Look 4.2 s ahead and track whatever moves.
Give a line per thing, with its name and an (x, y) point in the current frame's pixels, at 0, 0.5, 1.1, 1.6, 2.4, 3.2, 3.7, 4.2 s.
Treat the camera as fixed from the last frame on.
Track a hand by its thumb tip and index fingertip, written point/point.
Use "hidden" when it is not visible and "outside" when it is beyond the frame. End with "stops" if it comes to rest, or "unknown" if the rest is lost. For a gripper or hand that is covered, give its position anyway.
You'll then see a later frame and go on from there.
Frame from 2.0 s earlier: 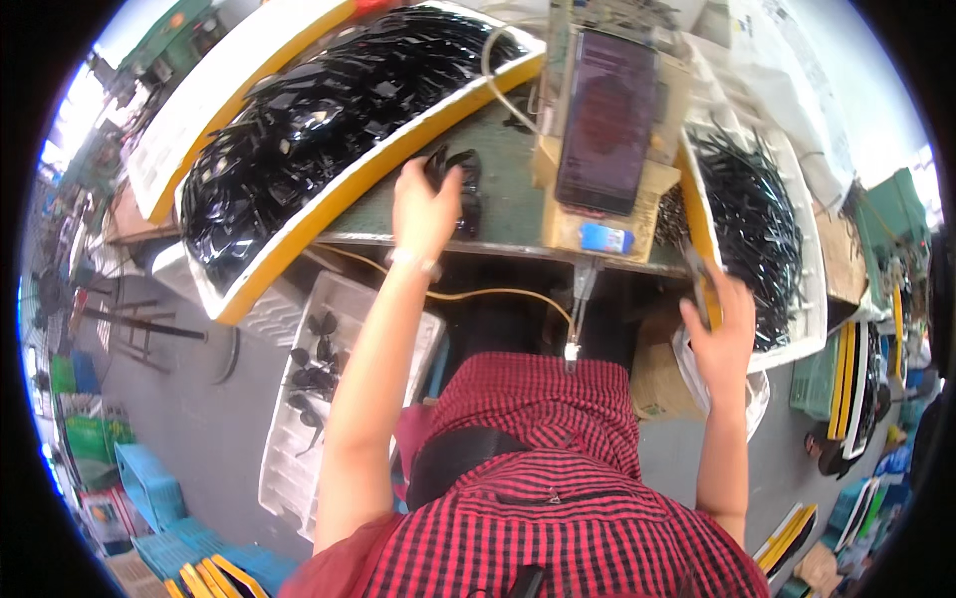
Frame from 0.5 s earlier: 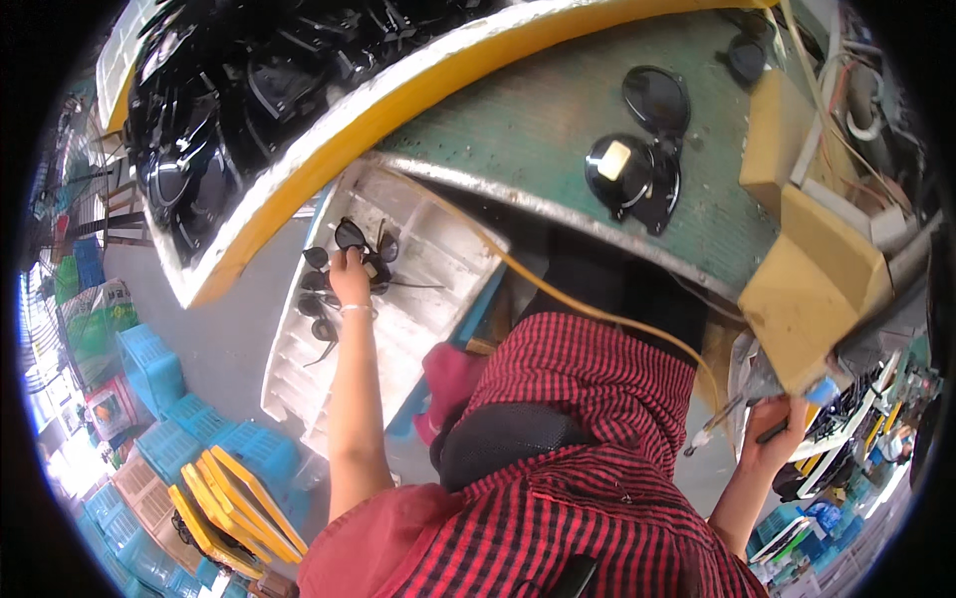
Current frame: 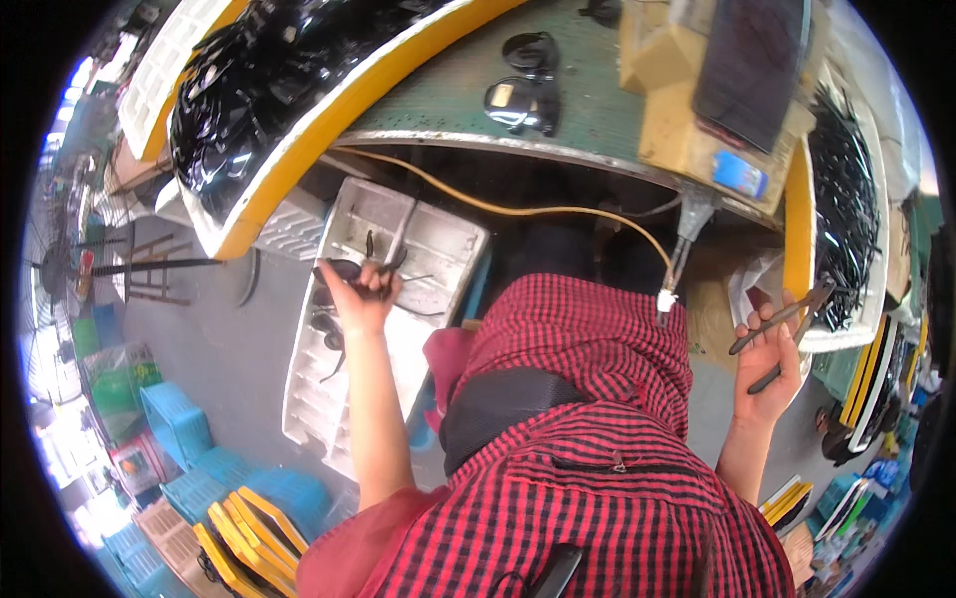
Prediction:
metal cutting pliers: (792, 321) (778, 335) (757, 332) (737, 337) (691, 374) (728, 339) (734, 298) (742, 305)
black sunglasses: (363, 274) (620, 383) (638, 392) (639, 393) (634, 411) (569, 321) (603, 282) (612, 279)
left hand: (317, 260)/(360, 275) (649, 349)/(662, 346) (669, 357)/(679, 356) (668, 356)/(679, 356) (670, 389)/(681, 393) (563, 282)/(581, 294) (602, 253)/(624, 260) (608, 243)/(632, 263)
right hand: (786, 332)/(784, 293) (763, 349)/(763, 311) (746, 346)/(742, 313) (728, 347)/(724, 317) (706, 397)/(711, 356) (704, 373)/(711, 321) (704, 319)/(706, 301) (717, 322)/(715, 298)

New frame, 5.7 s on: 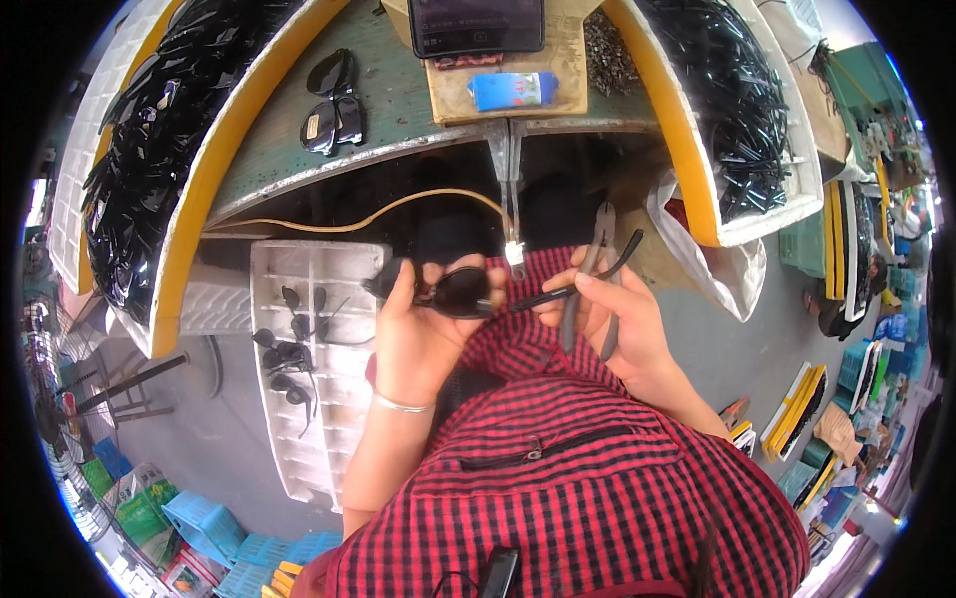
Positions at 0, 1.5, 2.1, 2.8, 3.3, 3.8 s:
metal cutting pliers: (597, 262) (596, 329) (667, 62) (710, 151) (715, 184) (680, 190)
black sunglasses: (433, 289) (385, 291) (299, 90) (307, 110) stops
black sunglasses: hidden hidden hidden (291, 312) (296, 318) (477, 340)
left hand: (406, 259)/(437, 279) (333, 260)/(407, 278) (310, 71)/(276, 98) (300, 335)/(301, 334) (292, 315)/(290, 319) (452, 311)/(468, 304)
right hand: (587, 273)/(579, 257) (598, 382)/(575, 321) (662, 90)/(672, 44) (692, 157)/(695, 121) (701, 186)/(710, 157) (658, 218)/(663, 177)

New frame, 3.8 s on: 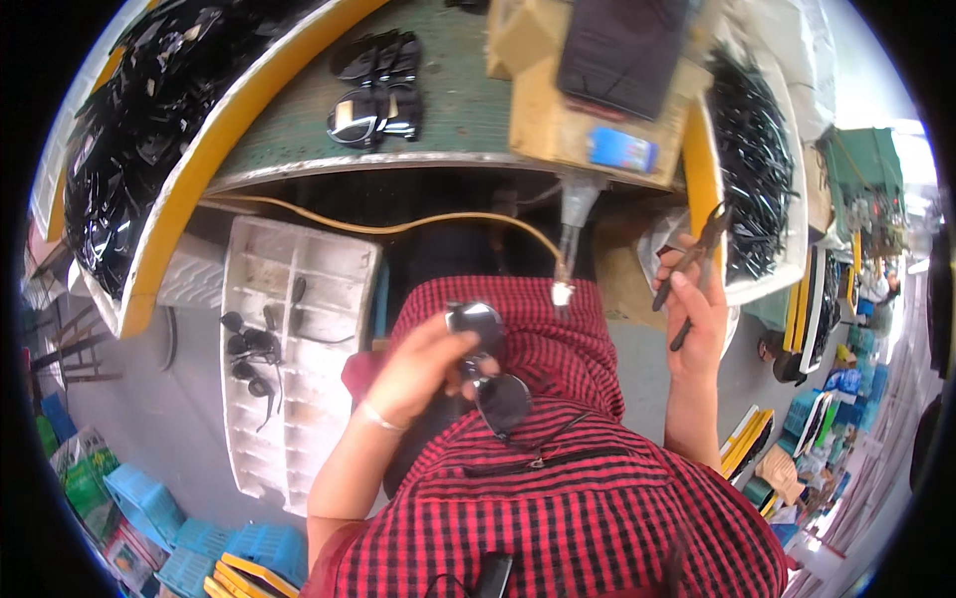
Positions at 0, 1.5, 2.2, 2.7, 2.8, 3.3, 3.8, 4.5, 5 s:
metal cutting pliers: (699, 257) (600, 353) (613, 359) (617, 359) (609, 348) (652, 325) (639, 330) (606, 354) (699, 265)
black sunglasses: (490, 366) (555, 401) (563, 428) (571, 434) (568, 422) (563, 389) (560, 389) (563, 407) (562, 414)
black sunglasses temple arm: (565, 429) (614, 475) (624, 526) (622, 513) (632, 491) (632, 436) (624, 450) (622, 504) (601, 527)
left hand: (470, 335)/(483, 329) (561, 358)/(567, 357) (580, 391)/(587, 379) (583, 393)/(587, 389) (579, 381)/(583, 382) (565, 341)/(574, 343) (561, 344)/(572, 343) (572, 368)/(578, 356) (570, 378)/(575, 367)
right hand: (677, 279)/(684, 241) (611, 370)/(617, 330) (631, 382)/(618, 347) (636, 391)/(614, 350) (629, 373)/(612, 334) (635, 361)/(639, 313) (624, 370)/(628, 319) (631, 369)/(626, 330) (690, 306)/(692, 256)

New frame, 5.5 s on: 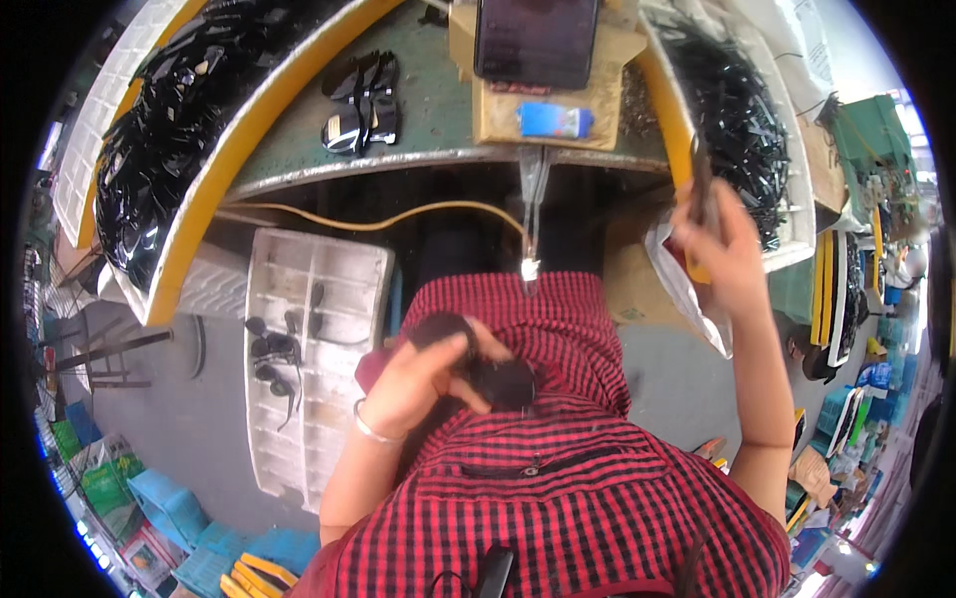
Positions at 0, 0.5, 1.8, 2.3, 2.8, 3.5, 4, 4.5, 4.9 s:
metal cutting pliers: (702, 194) (628, 264) (635, 265) (633, 268) (624, 270) (724, 241) (672, 281) (604, 322) (693, 134)
black sunglasses: (475, 362) (461, 288) (456, 271) (454, 270) (450, 276) (513, 311) (452, 282) (459, 290) (389, 287)
black sunglasses temple arm: (600, 394) (596, 265) (620, 275) (614, 276) (603, 278) (686, 247) hidden hidden hidden
left hand: (462, 333)/(488, 338) (459, 273)/(466, 265) (448, 249)/(464, 244) (443, 248)/(466, 246) (435, 257)/(454, 256) (484, 276)/(505, 283) (429, 261)/(447, 252) (453, 271)/(464, 256) (367, 270)/(385, 279)
right hand: (675, 236)/(678, 195) (602, 269)/(602, 252) (618, 278)/(612, 248) (621, 274)/(611, 248) (609, 276)/(603, 255) (713, 241)/(705, 210) (656, 319)/(661, 254) (626, 341)/(612, 294) (698, 164)/(703, 123)

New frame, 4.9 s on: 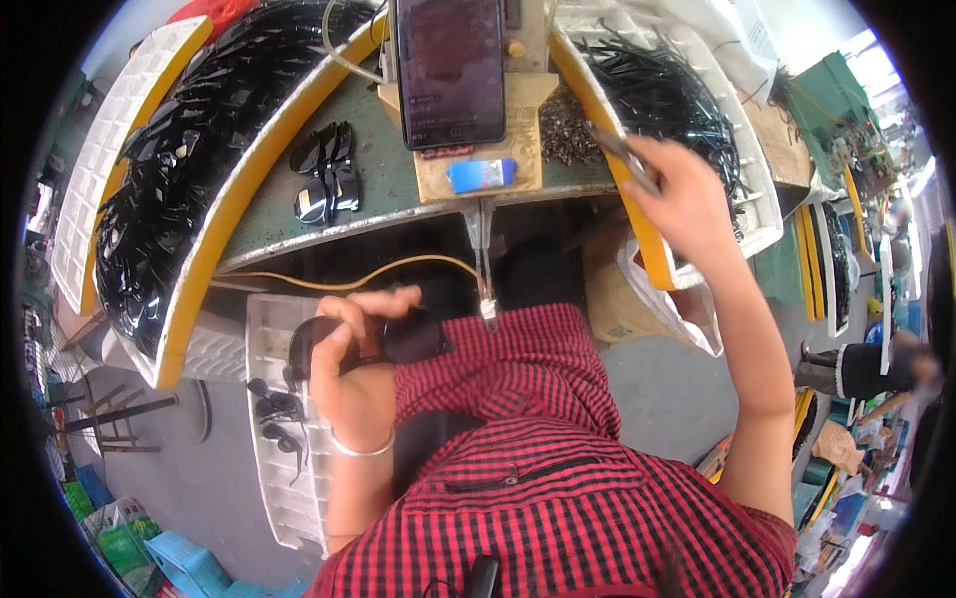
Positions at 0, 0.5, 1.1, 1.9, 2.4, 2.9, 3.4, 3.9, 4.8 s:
metal cutting pliers: (627, 157) (616, 256) (600, 316) (552, 344) (568, 356) (535, 335) (528, 333) (533, 335) (565, 354)
black sunglasses: (366, 341) (296, 174) (292, 189) stops
black sunglasses: hidden hidden (254, 393) (292, 389) (504, 408) (453, 338) hidden hidden (512, 418)
black sunglasses temple arm: hidden hidden hidden hidden (569, 469) hidden hidden hidden (558, 549)
left hand: (344, 329)/(361, 335) (308, 160)/(270, 171) (238, 388)/(240, 388) (274, 380)/(272, 373) (501, 358)/(507, 364) (464, 342)/(458, 325) (459, 342)/(460, 336) (457, 338)/(455, 335) (511, 369)/(513, 365)
right hand: (636, 184)/(636, 144) (615, 284)/(622, 233) (586, 339)/(589, 298) (530, 346)/(528, 325) (554, 364)/(549, 345) (525, 359)/(522, 341) (520, 358)/(518, 341) (522, 360)/(518, 344) (585, 366)/(567, 318)

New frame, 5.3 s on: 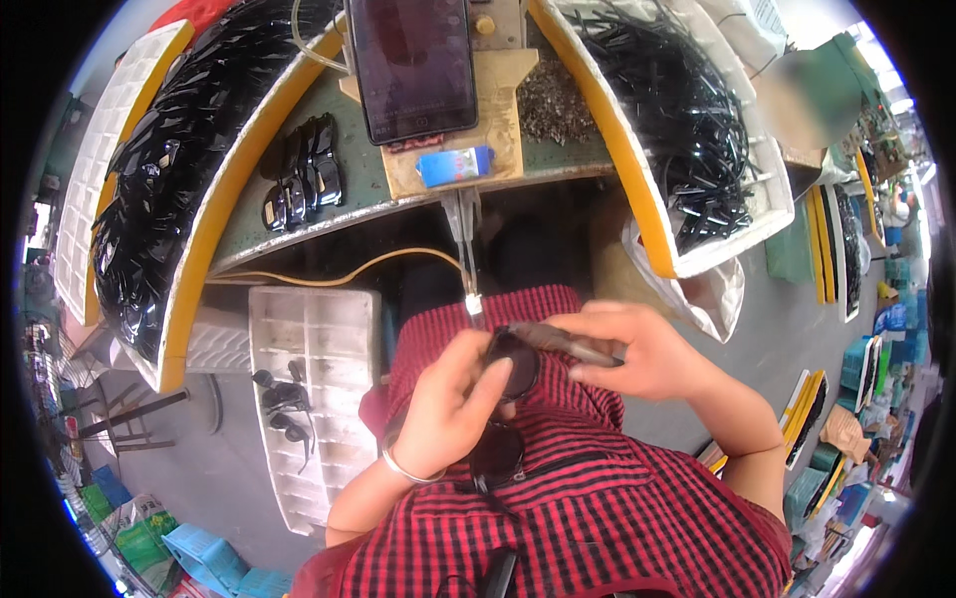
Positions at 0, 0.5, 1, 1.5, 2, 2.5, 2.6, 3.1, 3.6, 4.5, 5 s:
metal cutting pliers: (565, 342) (602, 82) (573, 342) (570, 297) (567, 311) (564, 320) (565, 320) (563, 317) (641, 276) (528, 342) (533, 356)
black sunglasses: (503, 411) (433, 441) (431, 331) (412, 314) (409, 312) (407, 310) (407, 311) (408, 309) (341, 343) (373, 333) (376, 332)
black sunglasses temple arm: (503, 553) (462, 552) (549, 339) (557, 298) (559, 305) (560, 308) (561, 308) (558, 307) (637, 268) hidden hidden
left hand: (506, 367)/(506, 357) (430, 421)/(454, 410) (421, 326)/(432, 308) (400, 303)/(413, 283) (393, 301)/(407, 284) (383, 297)/(399, 283) (381, 299)/(398, 284) (382, 298)/(399, 286) (318, 338)/(332, 325) (348, 325)/(366, 301) (352, 318)/(366, 295)
right hand: (582, 374)/(551, 327) (608, 107)/(608, 69) (540, 350)/(550, 325) (554, 292)/(554, 283) (556, 302)/(554, 287) (559, 302)/(552, 289) (559, 303)/(552, 290) (558, 301)/(552, 290) (639, 264)/(627, 259) (555, 349)/(528, 311) (544, 388)/(511, 339)

